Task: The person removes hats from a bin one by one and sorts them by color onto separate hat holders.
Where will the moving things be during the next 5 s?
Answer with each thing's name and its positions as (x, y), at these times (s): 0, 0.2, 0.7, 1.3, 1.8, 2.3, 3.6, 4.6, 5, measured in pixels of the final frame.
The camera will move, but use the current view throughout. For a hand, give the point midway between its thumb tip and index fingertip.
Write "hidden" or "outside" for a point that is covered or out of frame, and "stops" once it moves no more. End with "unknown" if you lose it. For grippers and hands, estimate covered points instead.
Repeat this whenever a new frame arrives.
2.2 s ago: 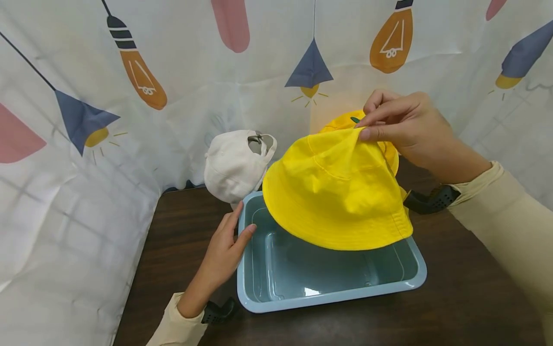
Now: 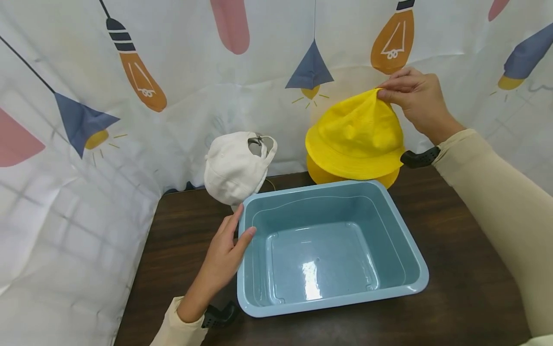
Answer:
left hand: (239, 217) (238, 218) (238, 218) (261, 162) (323, 130) (334, 135) (321, 140) (309, 151) (309, 149)
right hand: (374, 88) (381, 80) (378, 89) (404, 103) (395, 131) (395, 143) (388, 136) (378, 150) (370, 160)

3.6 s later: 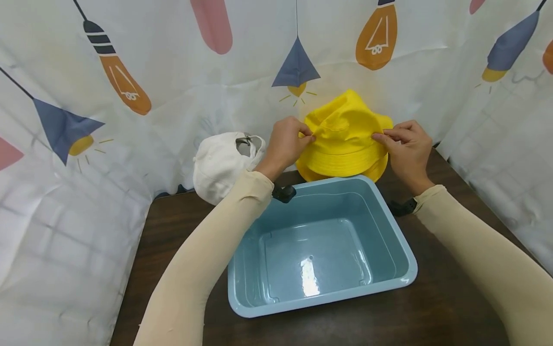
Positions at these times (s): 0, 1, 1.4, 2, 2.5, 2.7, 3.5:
left hand: (308, 138) (296, 149) (296, 147) (302, 136) (299, 141) (298, 145) (300, 158)
right hand: (374, 132) (366, 147) (357, 156) (352, 152) (352, 152) (356, 148) (368, 152)

